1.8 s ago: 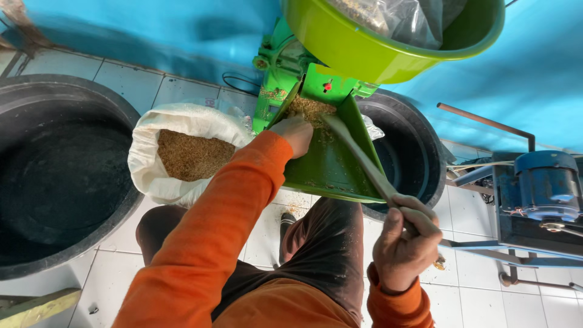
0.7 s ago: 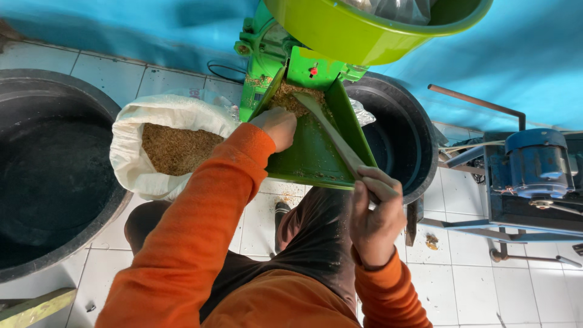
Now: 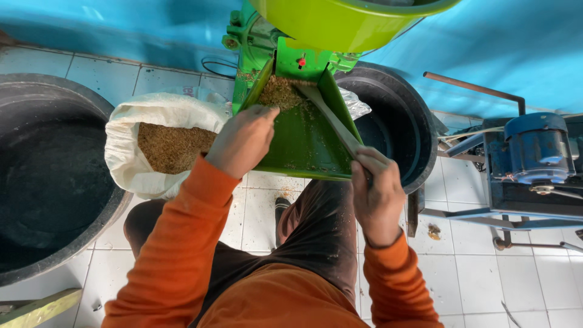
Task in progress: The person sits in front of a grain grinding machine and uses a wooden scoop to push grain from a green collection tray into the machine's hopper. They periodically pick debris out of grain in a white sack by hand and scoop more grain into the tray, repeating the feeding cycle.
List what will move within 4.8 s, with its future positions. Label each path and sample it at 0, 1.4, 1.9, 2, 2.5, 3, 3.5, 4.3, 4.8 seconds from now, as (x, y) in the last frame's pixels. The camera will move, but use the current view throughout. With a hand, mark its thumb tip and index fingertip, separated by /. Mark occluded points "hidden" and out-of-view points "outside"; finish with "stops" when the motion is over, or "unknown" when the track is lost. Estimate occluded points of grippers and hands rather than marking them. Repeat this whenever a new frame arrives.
long wooden spatula: (341, 130) (336, 127) (335, 131) (327, 126) (347, 139) (321, 134) (328, 130) (334, 144) (327, 142)
left hand: (269, 125)/(276, 111) (269, 140)/(272, 123) (271, 139)/(274, 120) (270, 139)/(272, 121) (270, 138)/(272, 120) (268, 138)/(271, 126) stops
right hand: (355, 162)/(365, 158) (351, 167)/(359, 164) (342, 161)/(349, 157) (335, 165)/(342, 160) (366, 182)/(375, 180) (333, 168)/(339, 163) (336, 164)/(341, 155) (347, 188)/(350, 176) (341, 180)/(341, 163)

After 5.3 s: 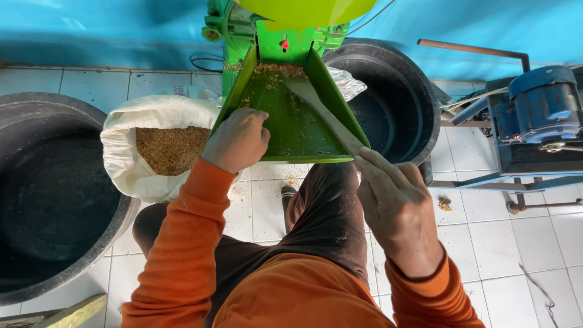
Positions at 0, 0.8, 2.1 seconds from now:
long wooden spatula: (335, 125) (320, 105) (362, 121)
right hand: (367, 183)/(366, 165) (338, 142)/(336, 120) (394, 155)/(391, 134)

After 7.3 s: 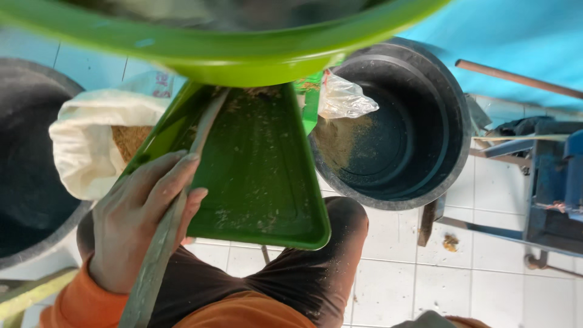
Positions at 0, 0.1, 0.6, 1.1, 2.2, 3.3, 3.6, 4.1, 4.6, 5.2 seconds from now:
long wooden spatula: (180, 196) (174, 193) (183, 185) (248, 175) (279, 159) (300, 179) (279, 173) (279, 184) (269, 166) (329, 239)
left hand: (199, 191)/(189, 161) (195, 191)/(184, 157) (207, 182)/(192, 151) (245, 182)/(246, 159) (223, 163)/(231, 149) (228, 166)/(237, 156) (230, 163)/(238, 154) (228, 168)/(234, 159) (230, 166)/(236, 158) (224, 163)/(216, 168)
right hand: outside outside (291, 164)/(285, 152) (257, 240)/(247, 215) (301, 205)/(303, 182) (319, 230)/(320, 207) (293, 217)/(295, 197) (298, 225)/(298, 203) (292, 211)/(294, 191) (363, 314)/(369, 285)

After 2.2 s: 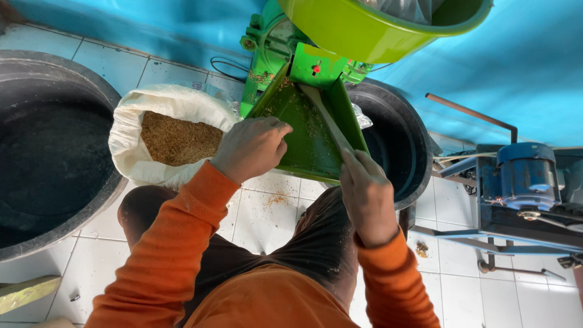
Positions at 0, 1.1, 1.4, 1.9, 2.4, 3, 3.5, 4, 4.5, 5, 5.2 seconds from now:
long wooden spatula: (335, 132) (350, 147) (339, 139) (339, 146) (331, 135) (382, 177) (342, 137) (339, 137) (354, 155) (338, 138) (325, 129)
left hand: (280, 142)/(286, 132) (281, 146)/(286, 139) (282, 144)/(286, 138) (281, 147)/(285, 142) (281, 147)/(284, 142) (272, 147)/(263, 151) (294, 155)/(259, 159) (290, 157)/(284, 157) (291, 149)/(276, 154) stops
right hand: (349, 166)/(352, 149) (363, 184)/(364, 166) (347, 171)/(350, 156) (352, 176)/(354, 159) (346, 167)/(348, 152) (409, 223)/(412, 202) (354, 173)/(357, 157) (356, 172)/(358, 158) (377, 196)/(383, 176) (348, 175)/(354, 159) (333, 156)/(336, 140)

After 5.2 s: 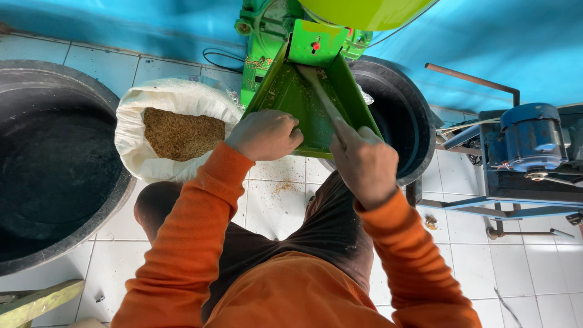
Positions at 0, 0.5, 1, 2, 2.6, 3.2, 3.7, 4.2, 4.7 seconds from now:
long wooden spatula: (330, 108) (327, 104) (329, 103) (341, 109) (341, 109) (375, 114) (358, 130) (361, 123) (348, 90)
left hand: (296, 132)/(284, 137) (294, 133)/(284, 136) (295, 135)/(284, 139) (294, 136)/(283, 139) (293, 135)/(282, 139) (265, 99)/(272, 83) (227, 115)/(219, 90) (138, 122)/(126, 107) (158, 147)/(144, 138)
right hand: (340, 134)/(341, 117) (333, 130)/(335, 111) (334, 130)/(335, 110) (350, 137)/(352, 120) (350, 137)/(353, 123) (404, 158)/(402, 140) (403, 166)/(403, 152) (411, 169)/(409, 148) (400, 143)/(402, 126)

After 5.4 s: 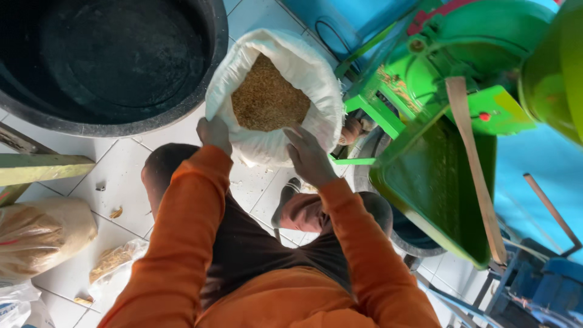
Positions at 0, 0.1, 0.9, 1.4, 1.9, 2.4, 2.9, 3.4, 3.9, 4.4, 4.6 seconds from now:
small pale piece of debris: hidden hidden hidden hidden hidden (295, 110) (291, 107) (258, 98) (260, 104) (141, 152) hidden
left hand: (217, 114)/(217, 110) (217, 124)/(219, 119) (227, 138)/(214, 133) (229, 116)/(198, 105) (223, 111)/(208, 99) (270, 103)/(269, 94) (279, 103)/(280, 98) (257, 98)/(257, 95) (258, 107)/(257, 106) (150, 147)/(145, 146) (129, 197)/(94, 180)
right hand: (288, 149)/(287, 132) (273, 150)/(267, 147) (275, 115)/(275, 102) (257, 130)/(252, 116) (272, 124)/(274, 112) (286, 117)/(284, 104) (293, 115)/(288, 104) (258, 117)/(253, 99) (274, 115)/(274, 100) (286, 103)/(289, 96) (284, 131)/(290, 105)

